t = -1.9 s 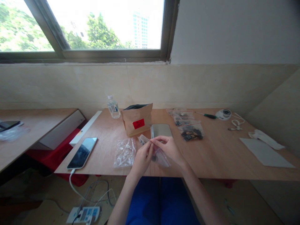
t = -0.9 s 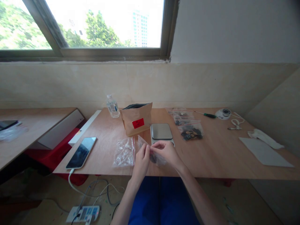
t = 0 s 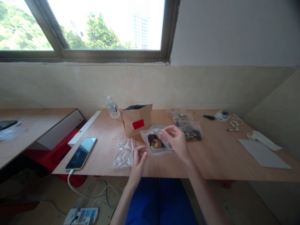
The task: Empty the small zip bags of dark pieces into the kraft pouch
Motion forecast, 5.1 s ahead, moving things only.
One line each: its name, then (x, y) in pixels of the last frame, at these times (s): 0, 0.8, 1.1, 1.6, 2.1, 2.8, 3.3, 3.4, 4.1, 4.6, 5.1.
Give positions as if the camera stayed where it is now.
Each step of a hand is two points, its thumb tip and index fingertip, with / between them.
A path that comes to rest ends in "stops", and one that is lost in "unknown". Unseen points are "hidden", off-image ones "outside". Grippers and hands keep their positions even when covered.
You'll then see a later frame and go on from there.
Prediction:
small clear zip bag: (156, 141) (137, 143) (138, 143) (139, 145) (138, 142) (140, 142) (140, 142) (140, 141) (140, 142) (139, 143) (136, 147)
pinch of dark pieces: hidden hidden hidden hidden (144, 133) (134, 100) (133, 108) hidden hidden hidden hidden
left hand: (146, 154)/(146, 150) (141, 147)/(141, 142) (143, 148)/(144, 146) (143, 147)/(144, 146) (140, 145)/(141, 143) (140, 145)/(141, 142) (139, 145)/(142, 143) (139, 145)/(141, 143) (140, 145)/(142, 144) (140, 146)/(141, 145) (141, 148)/(140, 144)
right hand: (163, 130)/(165, 132) (138, 143)/(134, 136) (137, 146)/(136, 142) (137, 148)/(135, 146) (141, 134)/(138, 134) (135, 101)/(132, 100) (132, 108)/(132, 110) (132, 108)/(131, 109) (128, 108)/(128, 102) (143, 139)/(138, 140) (138, 149)/(134, 149)

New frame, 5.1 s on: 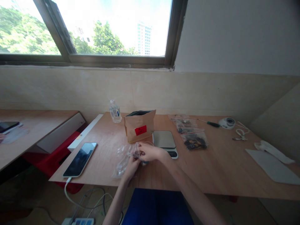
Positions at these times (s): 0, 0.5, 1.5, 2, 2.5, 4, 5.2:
small clear zip bag: (138, 154) (139, 150) (140, 148) (141, 148) (140, 149) (144, 147) (145, 143)
pinch of dark pieces: (142, 153) (142, 145) (138, 108) hidden hidden hidden hidden
handful of dark and tan pieces: hidden hidden hidden hidden hidden (147, 146) (163, 141)
left hand: (143, 155)/(142, 151) (142, 153)/(142, 150) (143, 153)/(143, 144) (144, 154)/(143, 145) (142, 155)/(142, 149) (143, 154)/(143, 148) (139, 152)/(134, 157)
right hand: (140, 157)/(136, 156) (142, 149)/(141, 148) (139, 108)/(137, 105) (143, 113)/(142, 107) (147, 150)/(144, 149) (143, 145)/(143, 143) (158, 140)/(160, 139)

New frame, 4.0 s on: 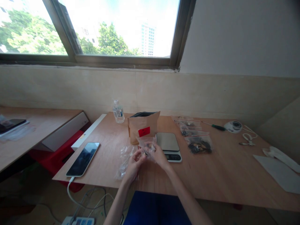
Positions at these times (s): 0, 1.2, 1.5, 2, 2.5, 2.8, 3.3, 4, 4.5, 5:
small clear zip bag: (148, 149) (149, 145) (149, 144) (146, 144) (146, 144) (156, 149) (158, 160) (128, 167) (128, 160) (128, 160)
handful of dark and tan pieces: (150, 148) (167, 144) (159, 110) (143, 113) hidden hidden hidden hidden hidden hidden
left hand: (146, 156)/(145, 149) (142, 154)/(136, 159) (142, 154)/(136, 159) (142, 154)/(137, 159) (142, 154)/(137, 158) (149, 155)/(145, 155) (152, 149)/(155, 148) (122, 153)/(118, 148) (136, 161)/(130, 151) (137, 159)/(135, 153)
right hand: (146, 147)/(145, 144) (161, 142)/(163, 141) (156, 110)/(157, 108) (140, 112)/(139, 113) (147, 115)/(149, 109) (161, 137)/(161, 136) (164, 139)/(163, 142) (138, 148)/(137, 146) (189, 140)/(186, 136) (203, 140)/(203, 142)

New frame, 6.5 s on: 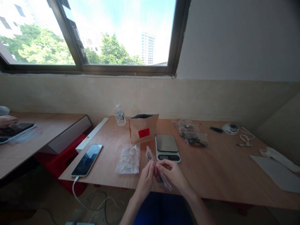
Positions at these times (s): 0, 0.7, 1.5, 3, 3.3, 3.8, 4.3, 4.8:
small clear zip bag: (159, 170) (162, 154) (144, 147) (149, 151) stops
handful of dark and tan pieces: hidden hidden hidden (157, 145) (157, 146) (158, 145) (146, 112) (143, 119)
left hand: (154, 162)/(154, 172) (155, 166)/(153, 157) (148, 154)/(150, 149) (145, 152)/(149, 149) (147, 153)/(152, 152) (147, 153)/(151, 152) (144, 152)/(149, 149) (145, 152)/(149, 149)
right hand: (156, 164)/(155, 169) (168, 137)/(166, 139) (148, 152)/(143, 145) (152, 147)/(151, 143) (153, 147)/(153, 146) (155, 145)/(153, 142) (146, 112)/(143, 110) (142, 118)/(139, 115)

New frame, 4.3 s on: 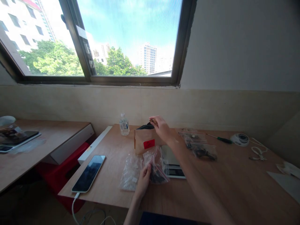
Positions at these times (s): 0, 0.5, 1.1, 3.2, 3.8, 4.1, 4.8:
small clear zip bag: (157, 166) (157, 167) (157, 167) (151, 170) (151, 169) (150, 167) (158, 162)
handful of dark and tan pieces: (152, 122) (149, 129) hidden hidden hidden hidden hidden
left hand: (150, 165)/(154, 161) (151, 165)/(155, 161) (152, 166)/(156, 162) (142, 169)/(142, 166) (142, 168)/(146, 167) (143, 167)/(145, 164) (153, 166)/(154, 159)
right hand: (152, 123)/(149, 121) (148, 129)/(145, 125) (148, 124)/(147, 124) (156, 144)/(156, 145) (164, 144)/(159, 143) (155, 168)/(152, 169) (153, 168)/(152, 159)

